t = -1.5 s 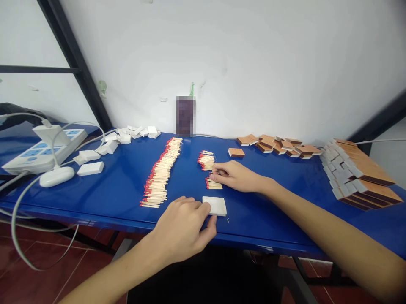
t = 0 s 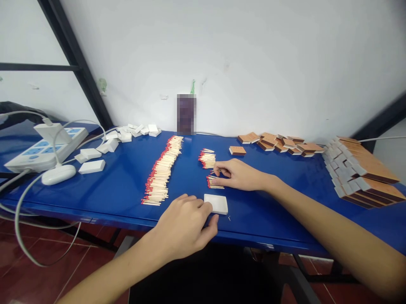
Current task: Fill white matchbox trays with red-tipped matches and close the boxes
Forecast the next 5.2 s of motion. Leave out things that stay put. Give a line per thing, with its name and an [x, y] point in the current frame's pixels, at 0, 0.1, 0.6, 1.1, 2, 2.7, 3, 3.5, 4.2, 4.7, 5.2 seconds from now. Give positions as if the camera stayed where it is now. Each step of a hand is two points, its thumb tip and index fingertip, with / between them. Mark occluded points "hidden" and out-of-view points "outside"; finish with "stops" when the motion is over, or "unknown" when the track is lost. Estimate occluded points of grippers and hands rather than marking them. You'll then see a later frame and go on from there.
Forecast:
right hand: [211, 182]/[221, 178] [210, 182]/[222, 178] [212, 180]/[222, 178] [212, 180]/[223, 178] [214, 173]/[219, 178] [211, 174]/[214, 177] [210, 175]/[214, 180] [215, 170]/[218, 172] [214, 173]/[217, 177] [215, 168]/[217, 172] [214, 168]/[213, 171]

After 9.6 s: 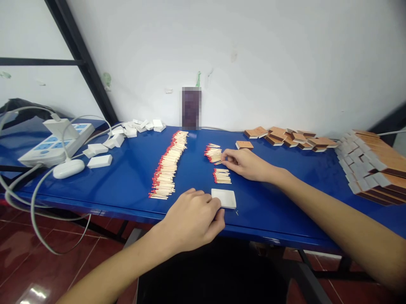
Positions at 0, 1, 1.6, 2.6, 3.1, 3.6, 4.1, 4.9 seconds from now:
right hand: [224, 162]/[224, 165] [220, 163]/[217, 164] [220, 162]/[219, 166] [219, 164]/[222, 168] [220, 159]/[213, 160] [223, 161]/[214, 162] [222, 161]/[217, 164] [221, 162]/[218, 166]

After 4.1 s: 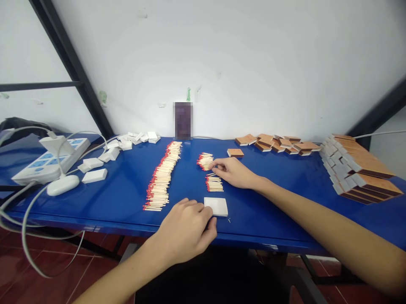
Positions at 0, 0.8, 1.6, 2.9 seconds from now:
red-tipped match: [209, 169] [211, 173] [212, 177] hidden
right hand: [214, 170]/[210, 173] [213, 171]/[212, 175] [214, 176]/[216, 181] [215, 171]/[209, 173]

